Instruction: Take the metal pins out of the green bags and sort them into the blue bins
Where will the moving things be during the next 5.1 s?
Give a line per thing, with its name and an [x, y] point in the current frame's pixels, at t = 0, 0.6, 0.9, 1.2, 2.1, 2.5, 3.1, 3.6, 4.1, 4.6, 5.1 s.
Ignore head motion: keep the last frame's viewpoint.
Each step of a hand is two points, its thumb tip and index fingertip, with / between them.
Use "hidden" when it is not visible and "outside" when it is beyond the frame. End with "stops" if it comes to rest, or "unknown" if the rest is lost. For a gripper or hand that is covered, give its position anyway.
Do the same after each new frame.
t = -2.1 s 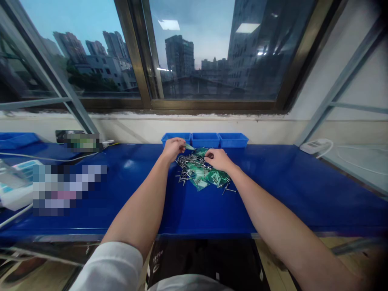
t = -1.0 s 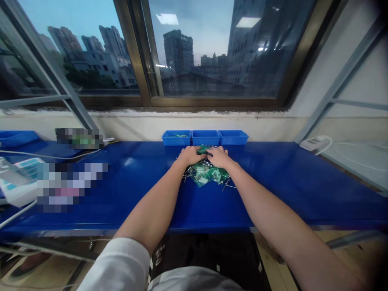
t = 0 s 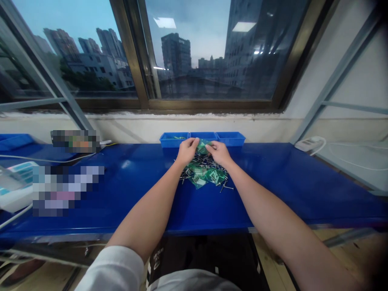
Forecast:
small green plastic bag: [202, 148] [201, 145] [194, 147] [186, 136] [173, 137] [173, 137] [173, 137] [173, 137] [173, 137] [173, 137] hidden
small green plastic bag: hidden hidden hidden hidden [204, 152] [203, 153] [204, 151] [203, 145] [202, 147] [204, 148] [186, 143]
left hand: [199, 140]/[200, 144] [201, 148]/[200, 143] [189, 145]/[188, 144] [182, 137]/[179, 136] [201, 155]/[202, 151] [204, 158]/[203, 153] [201, 149]/[203, 151] [205, 146]/[201, 139] [200, 149]/[201, 145] [198, 148]/[204, 139] [183, 141]/[184, 140]
right hand: [206, 146]/[205, 148] [207, 147]/[206, 146] [206, 150]/[206, 148] [206, 152]/[204, 151] [207, 156]/[207, 150] [207, 157]/[204, 154] [206, 155]/[205, 151] [207, 142]/[205, 145] [207, 148]/[205, 143] [211, 149]/[206, 143] [209, 143]/[208, 144]

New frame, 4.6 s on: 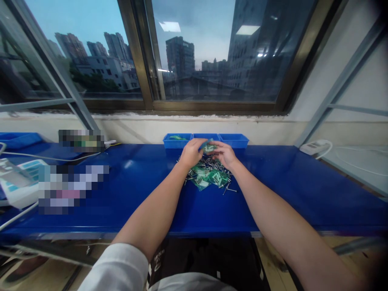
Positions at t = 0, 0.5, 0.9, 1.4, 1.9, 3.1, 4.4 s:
small green plastic bag: [207, 149] [190, 144] [181, 139] [178, 138] [178, 138] [178, 138] hidden
left hand: [201, 149]/[207, 140] [187, 142]/[187, 141] [186, 141]/[179, 132] [191, 150]/[192, 147] [203, 157]/[202, 154] [205, 150]/[206, 147] [204, 154]/[197, 151]
right hand: [215, 151]/[210, 144] [213, 144]/[211, 145] [210, 146]/[209, 149] [217, 151]/[215, 149] [213, 156]/[213, 157] [212, 146]/[211, 147] [214, 156]/[214, 156]

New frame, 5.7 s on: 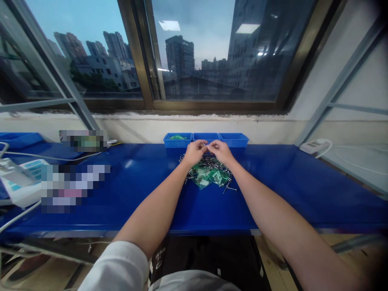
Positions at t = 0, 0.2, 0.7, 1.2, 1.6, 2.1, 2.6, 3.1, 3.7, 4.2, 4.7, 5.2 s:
metal pin: [207, 145] [207, 145] [219, 144] [227, 143] hidden hidden hidden hidden hidden hidden hidden hidden
metal pin: hidden hidden hidden hidden hidden [213, 154] [208, 149] [206, 147] [207, 145] [211, 145] hidden hidden
left hand: [209, 146]/[209, 144] [209, 143]/[208, 148] [197, 139]/[199, 143] [194, 143]/[195, 144] [200, 152]/[195, 152] [201, 153]/[196, 153] [206, 152]/[206, 146] [207, 151]/[208, 143] [207, 143]/[207, 148] [209, 143]/[207, 151] [190, 140]/[191, 144] [200, 151]/[197, 153]
right hand: [208, 145]/[209, 148] [208, 147]/[210, 147] [219, 143]/[219, 148] [224, 147]/[228, 137] [212, 155]/[211, 154] [211, 155]/[212, 157] [212, 148]/[210, 149] [208, 148]/[206, 147] [208, 148]/[209, 146] [215, 144]/[213, 146] [225, 144]/[229, 135] [213, 154]/[215, 152]

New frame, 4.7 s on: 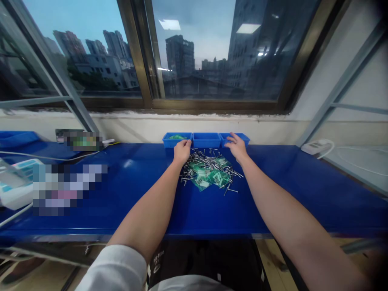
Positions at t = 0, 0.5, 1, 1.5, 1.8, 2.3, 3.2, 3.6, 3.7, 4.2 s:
metal pin: hidden hidden [212, 153] [209, 147] [207, 147] [213, 146] [228, 141] hidden hidden hidden
left hand: [190, 140]/[191, 144] [200, 152]/[197, 153] [201, 153]/[199, 155] [207, 150]/[209, 146] [206, 148]/[207, 149] [208, 148]/[207, 152] [191, 150]/[192, 150] [195, 151]/[192, 150] [198, 152]/[194, 151] [200, 153]/[196, 154]
right hand: [226, 144]/[229, 135] [213, 155]/[216, 152] [212, 155]/[212, 156] [209, 148]/[209, 149] [208, 146]/[210, 147] [214, 144]/[214, 147] [230, 142]/[229, 139] [219, 150]/[221, 141] [212, 154]/[214, 150] [212, 156]/[212, 158]

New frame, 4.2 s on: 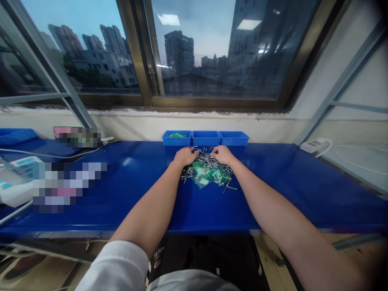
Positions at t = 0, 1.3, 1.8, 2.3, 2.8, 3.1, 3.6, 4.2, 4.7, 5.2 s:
metal pin: [210, 153] [219, 140] hidden hidden hidden hidden hidden hidden hidden hidden
metal pin: hidden hidden hidden [208, 153] [206, 147] [207, 145] [210, 145] hidden hidden hidden
left hand: [199, 151]/[195, 152] [201, 147]/[202, 146] [201, 150]/[198, 147] [202, 153]/[200, 152] [205, 152]/[208, 146] [206, 149]/[206, 152] [206, 147]/[205, 149] [197, 148]/[196, 145] [201, 152]/[198, 149] [202, 153]/[200, 152]
right hand: [211, 155]/[211, 156] [220, 141]/[219, 140] [216, 149]/[218, 141] [209, 155]/[210, 156] [207, 147]/[207, 149] [206, 145]/[211, 147] [212, 143]/[213, 146] [228, 140]/[229, 131] [212, 154]/[212, 153] [213, 152]/[212, 153]

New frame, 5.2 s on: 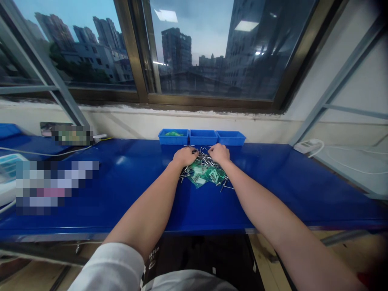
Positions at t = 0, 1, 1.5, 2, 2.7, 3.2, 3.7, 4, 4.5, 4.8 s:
metal pin: [209, 150] [201, 146] [221, 137] hidden hidden hidden hidden hidden hidden hidden
metal pin: hidden hidden hidden hidden hidden [215, 150] [206, 145] [203, 145] [205, 149] [211, 138]
left hand: [199, 152]/[196, 151] [198, 146]/[199, 148] [194, 144]/[195, 144] [195, 149]/[192, 147] [194, 149]/[193, 150] [197, 149]/[194, 149] [207, 150]/[204, 155] [202, 147]/[201, 153] [203, 149]/[202, 150] [195, 147]/[194, 145]
right hand: [210, 151]/[209, 153] [202, 147]/[204, 148] [222, 138]/[221, 135] [215, 150]/[213, 144] [216, 155]/[215, 154] [216, 150]/[216, 152] [207, 143]/[206, 144] [205, 146]/[204, 143] [207, 150]/[206, 149] [210, 142]/[209, 137]

